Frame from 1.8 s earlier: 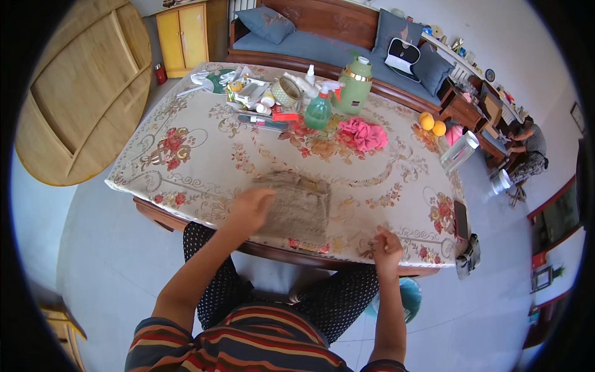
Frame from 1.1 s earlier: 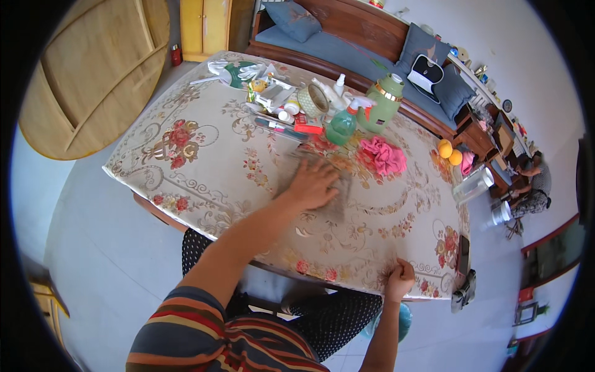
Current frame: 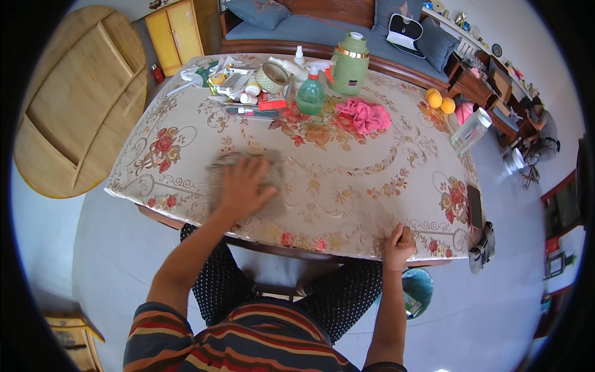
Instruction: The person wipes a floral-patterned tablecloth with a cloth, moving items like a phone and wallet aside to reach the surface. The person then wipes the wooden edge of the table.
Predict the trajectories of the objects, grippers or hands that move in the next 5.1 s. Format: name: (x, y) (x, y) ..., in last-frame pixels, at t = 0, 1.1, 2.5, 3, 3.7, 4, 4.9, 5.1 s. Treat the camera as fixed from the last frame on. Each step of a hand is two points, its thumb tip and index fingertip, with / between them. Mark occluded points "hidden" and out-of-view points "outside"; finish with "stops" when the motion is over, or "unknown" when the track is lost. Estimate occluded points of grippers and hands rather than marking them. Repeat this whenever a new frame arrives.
grey-brown wiping cloth: (245, 184) (192, 178) (152, 130) (129, 170) (202, 184) (294, 204) (152, 151) (132, 167)
left hand: (273, 190)/(263, 162) (211, 172)/(203, 154) (160, 117)/(154, 112) (133, 155)/(124, 153) (229, 180)/(213, 158) (320, 219)/(315, 188) (161, 138)/(154, 131) (140, 153)/(132, 149)
right hand: (399, 223)/(396, 236) (405, 220)/(402, 233) (422, 232)/(420, 239) (412, 223)/(408, 231) (398, 217)/(396, 230) (398, 216)/(397, 228) (407, 222)/(405, 234) (405, 223)/(403, 235)

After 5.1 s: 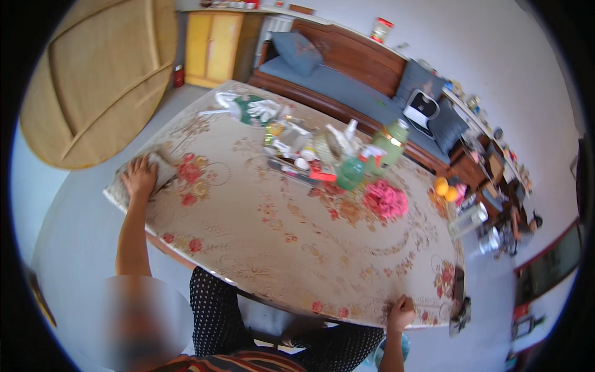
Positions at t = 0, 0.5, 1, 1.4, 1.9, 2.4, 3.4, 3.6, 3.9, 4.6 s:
grey-brown wiping cloth: (142, 177) (222, 192) (354, 282) (347, 271) (326, 249) (419, 257) (432, 276) (434, 280) (431, 300) (369, 296)
left hand: (156, 166)/(147, 156) (246, 192)/(232, 174) (351, 289)/(368, 272) (258, 239)/(254, 245) (261, 268)/(258, 272) (255, 272)/(251, 277) (259, 273)/(248, 280) (262, 272)/(253, 277) (268, 271)/(259, 277) (266, 280)/(266, 280)
right hand: (405, 296)/(400, 305) (399, 294)/(394, 304) (398, 291)/(396, 294) (312, 274)/(321, 249) (299, 238)/(307, 220) (410, 238)/(417, 231) unknown

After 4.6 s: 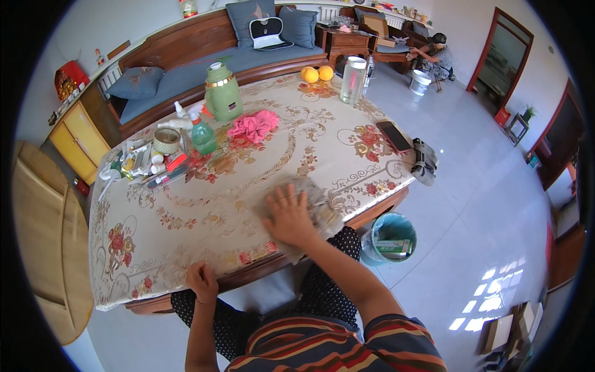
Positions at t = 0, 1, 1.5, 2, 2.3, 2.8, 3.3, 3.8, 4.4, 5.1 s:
grey-brown wiping cloth: (297, 214) (364, 170) (349, 143) (332, 120) (326, 112) (343, 126) (343, 156) (265, 208) (204, 249) (243, 235)
left hand: (205, 268)/(205, 268) (146, 269)/(152, 282) (146, 275)/(152, 288) (146, 286)/(152, 298) (142, 300)/(146, 305) (145, 280)/(150, 294) (154, 269)/(159, 282) (160, 262)/(164, 274) (156, 262)/(161, 273) (154, 261)/(158, 273)
right hand: (265, 219)/(270, 195) (342, 159)/(351, 146) (327, 134)/(335, 122) (311, 113)/(318, 104) (306, 106)/(312, 97) (323, 118)/(330, 108) (320, 150)/(330, 136) (235, 210)/(242, 185) (177, 260)/(174, 237) (216, 247)/(212, 226)

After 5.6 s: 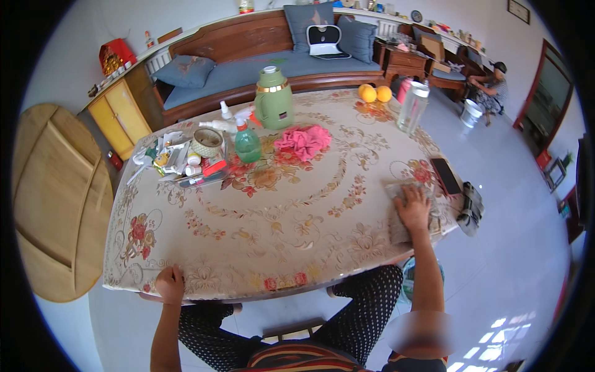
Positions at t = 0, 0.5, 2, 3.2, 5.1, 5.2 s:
grey-brown wiping cloth: (413, 210) (363, 179) (423, 215) (296, 220) (131, 268) (145, 268)
left hand: (175, 266)/(175, 278) (178, 270)/(179, 282) (177, 261)/(177, 269) (314, 213)/(308, 194) (135, 255)/(124, 250) (152, 255)/(139, 248)
right hand: (397, 200)/(404, 188) (341, 169)/(351, 155) (402, 203)/(413, 193) (399, 217)/(396, 213) (396, 214)/(396, 209) (394, 215)/(393, 211)

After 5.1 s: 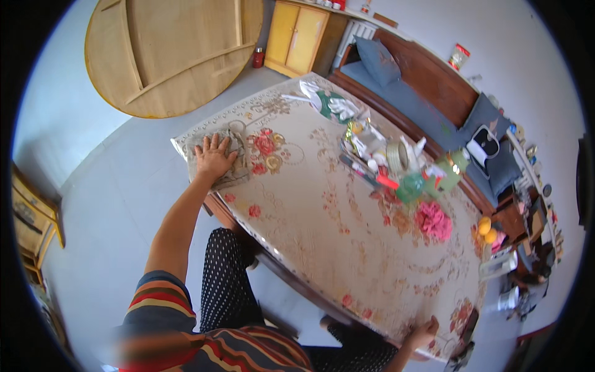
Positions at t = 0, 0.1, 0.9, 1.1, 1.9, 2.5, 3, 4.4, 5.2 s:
grey-brown wiping cloth: (218, 157) (235, 173) (377, 302) (384, 296) (300, 153) (223, 131) (225, 168) (381, 291) (319, 212)
left hand: (235, 153)/(226, 138) (255, 173)/(247, 153) (391, 319)/(403, 299) (395, 311)/(406, 294) (317, 150)/(315, 136) (235, 121)/(228, 111) (245, 166)/(237, 148) (296, 225)/(285, 232) (290, 228)/(280, 236)
right hand: (431, 321)/(433, 318) (431, 320)/(432, 317) (430, 321)/(431, 317) (431, 323)/(432, 318) (430, 328)/(432, 323) (433, 329)/(435, 324) (430, 319)/(431, 316) (372, 277)/(392, 268) (296, 196)/(304, 181)

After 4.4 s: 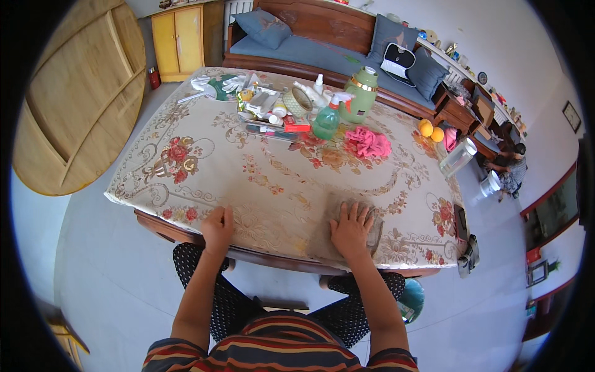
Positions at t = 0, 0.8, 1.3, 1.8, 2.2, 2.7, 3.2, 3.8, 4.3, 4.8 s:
grey-brown wiping cloth: (348, 230) (252, 187) (390, 196) (434, 200) (434, 202) (433, 235) (425, 249) (299, 234) (380, 231) (426, 211)
left hand: (233, 208)/(228, 219) (231, 213)/(226, 226) (216, 207)/(212, 222) (203, 209)/(198, 220) (206, 207)/(202, 218) (216, 202)/(208, 212) (226, 201)/(219, 214) (231, 206)/(225, 217) (225, 205)/(219, 216) (214, 207)/(209, 221)
right hand: (332, 221)/(347, 204) (224, 183)/(225, 167) (377, 183)/(382, 173) (431, 183)/(436, 179) (432, 183)/(439, 180) (431, 222)/(439, 214) (417, 235)/(429, 228) (269, 233)/(278, 211) (366, 219)/(373, 206) (421, 196)/(428, 189)

